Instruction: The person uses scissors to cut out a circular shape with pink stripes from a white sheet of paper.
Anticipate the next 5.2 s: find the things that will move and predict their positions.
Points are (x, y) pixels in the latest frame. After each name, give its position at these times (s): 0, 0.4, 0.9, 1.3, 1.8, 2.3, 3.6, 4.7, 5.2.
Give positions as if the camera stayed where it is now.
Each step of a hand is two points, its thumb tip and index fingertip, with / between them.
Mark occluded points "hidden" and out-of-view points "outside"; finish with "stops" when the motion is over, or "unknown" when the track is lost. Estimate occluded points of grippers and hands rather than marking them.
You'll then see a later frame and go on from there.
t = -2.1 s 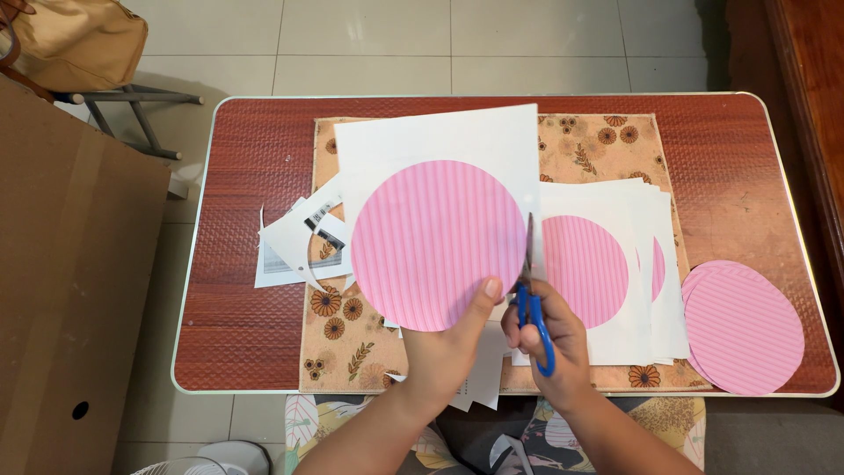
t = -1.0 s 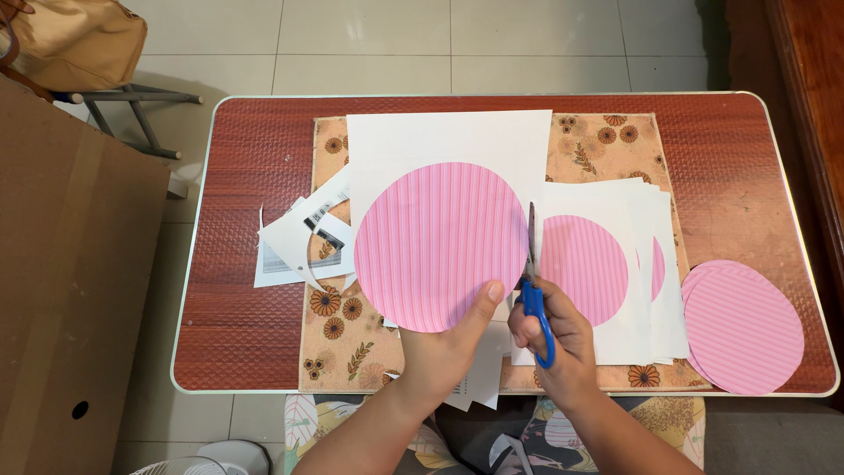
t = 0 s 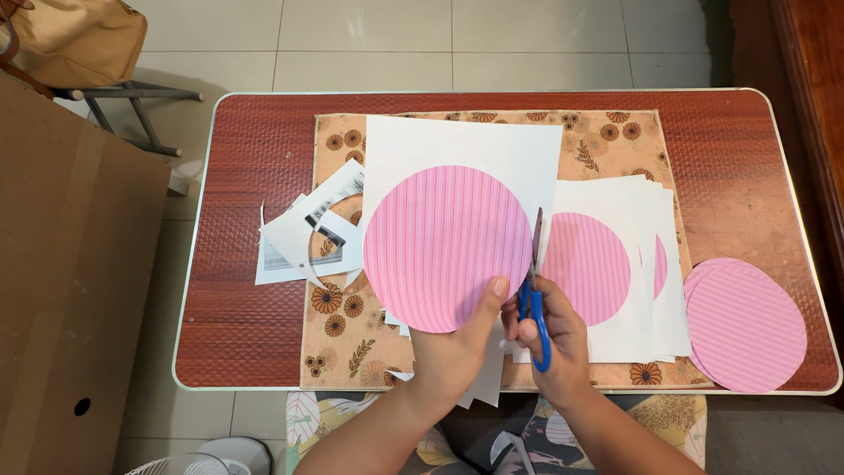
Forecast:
paper with pink striped circle: (447, 247) (442, 247) (437, 244) (436, 240) (433, 246) (435, 247) (445, 242) (430, 246) (439, 243)

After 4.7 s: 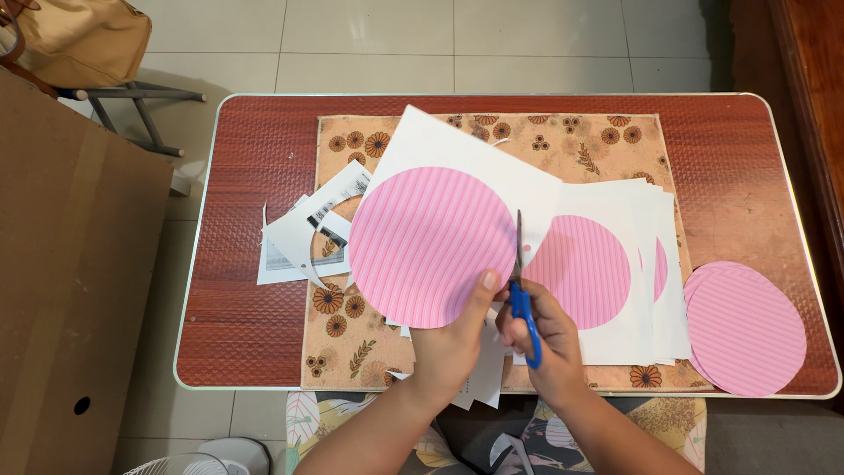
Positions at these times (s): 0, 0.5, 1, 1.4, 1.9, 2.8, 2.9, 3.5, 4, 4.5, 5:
left hand: (489, 283)/(488, 272) (492, 284)/(489, 271) (485, 280)/(482, 269) (493, 281)/(496, 279) (498, 283)/(497, 279) (491, 283)/(491, 275) (499, 288)/(498, 284) (497, 288)/(495, 278) (491, 286)/(489, 272) (491, 280)/(490, 279) (503, 286)/(502, 287)

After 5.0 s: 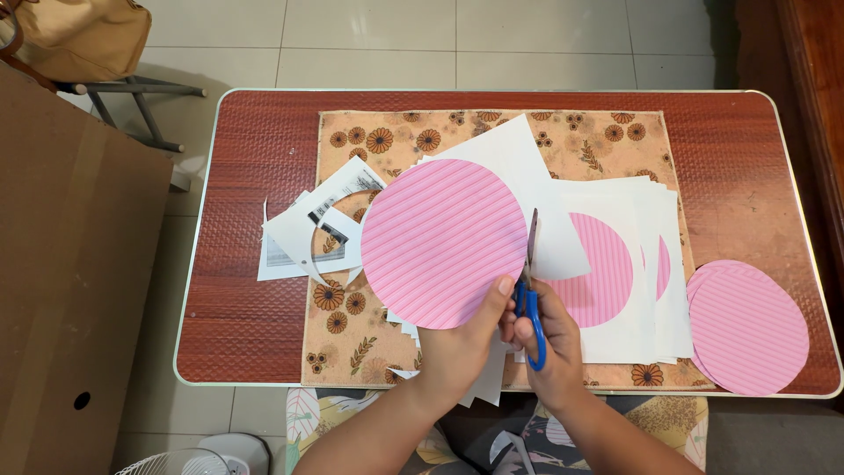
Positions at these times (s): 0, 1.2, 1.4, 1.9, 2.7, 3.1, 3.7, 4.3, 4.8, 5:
paper with pink striped circle: (444, 243) (433, 237) (428, 238) (439, 242) (432, 239) (428, 238) (452, 250) (449, 249) (446, 244) (443, 243)
left hand: (503, 284)/(502, 284) (492, 279)/(489, 276) (487, 278)/(486, 275) (500, 281)/(498, 278) (495, 278)/(493, 278) (491, 275)/(489, 277) (513, 290)/(514, 292) (510, 291)/(513, 291) (504, 290)/(504, 284) (502, 289)/(497, 282)
right hand: (519, 321)/(511, 283) (514, 315)/(506, 284) (508, 318)/(501, 285) (517, 321)/(508, 283) (514, 317)/(506, 282) (508, 316)/(503, 284) (528, 316)/(520, 274) (539, 322)/(522, 272) (532, 316)/(519, 274) (528, 313)/(516, 274)

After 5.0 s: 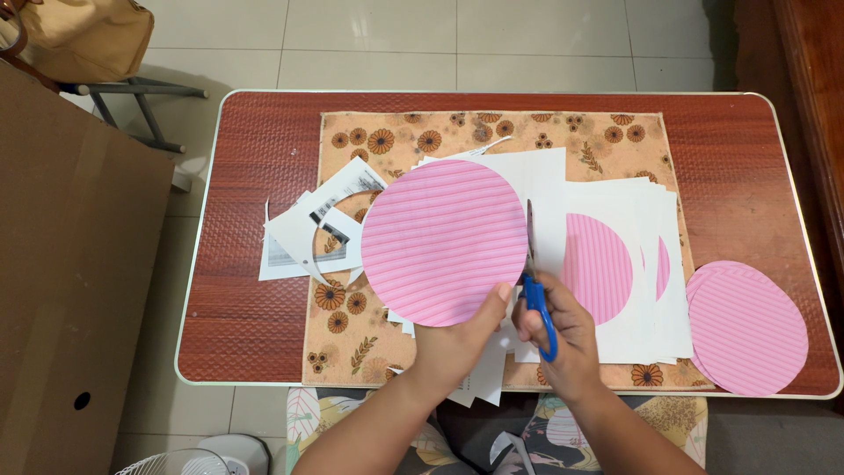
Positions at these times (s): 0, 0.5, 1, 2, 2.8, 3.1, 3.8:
blue-handled scissors: (530, 273) (514, 282) (521, 289) (516, 284) (515, 283) (522, 282) (515, 278)
left hand: (503, 289)/(498, 282) (496, 290)/(493, 289) (506, 282)/(506, 295) (497, 282)/(491, 273) stops
right hand: (529, 313)/(517, 274) (510, 323)/(503, 286) (519, 331)/(507, 286) (511, 324)/(505, 287) (514, 322)/(503, 287) (520, 322)/(510, 281) (509, 316)/(503, 282)

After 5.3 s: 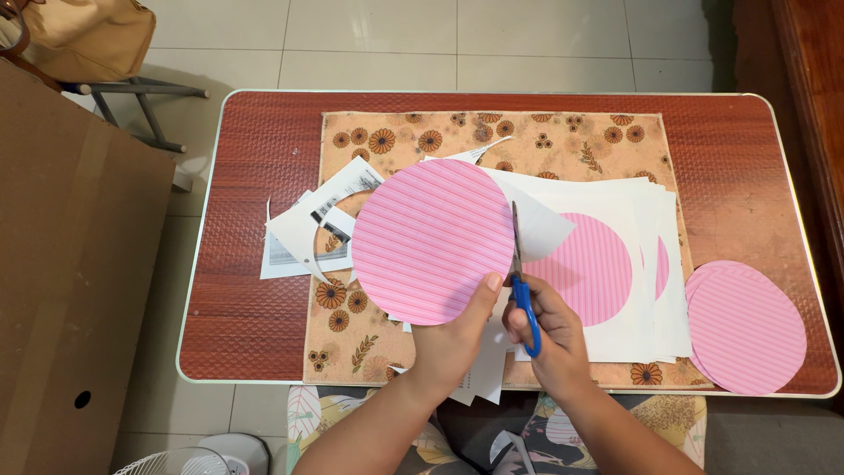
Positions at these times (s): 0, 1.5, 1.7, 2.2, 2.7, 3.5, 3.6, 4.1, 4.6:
left hand: (490, 282)/(488, 283) (493, 280)/(491, 283) (494, 282)/(493, 282) (501, 280)/(503, 289) (496, 279)/(496, 282) (491, 276)/(489, 271) (495, 277)/(493, 275) (494, 280)/(490, 276) (487, 269)/(486, 265)

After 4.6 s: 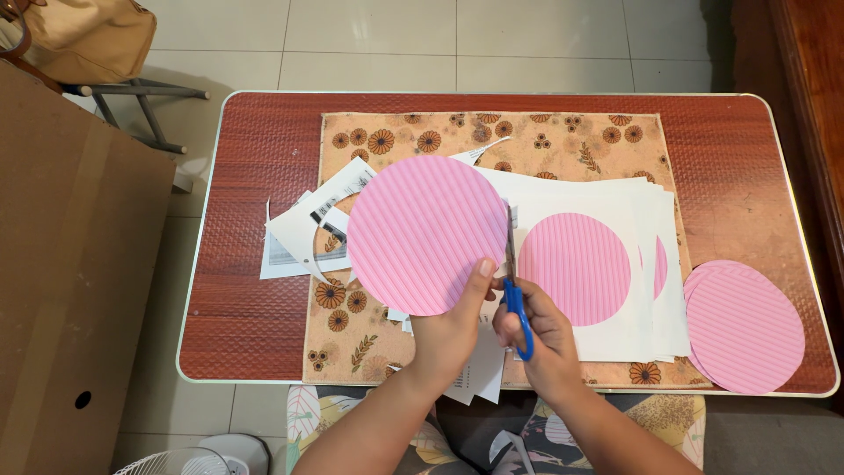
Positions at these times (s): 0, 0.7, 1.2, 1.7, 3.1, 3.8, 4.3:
paper with pink striped circle: (427, 235) (442, 239) (435, 238) (428, 244) (426, 243) (415, 239) (408, 232)
left hand: (485, 269)/(484, 265) (502, 279)/(499, 280) (491, 279)/(486, 269) (490, 277)/(488, 272) (488, 281)/(486, 271) (475, 278)/(472, 272) (467, 275)/(465, 270)

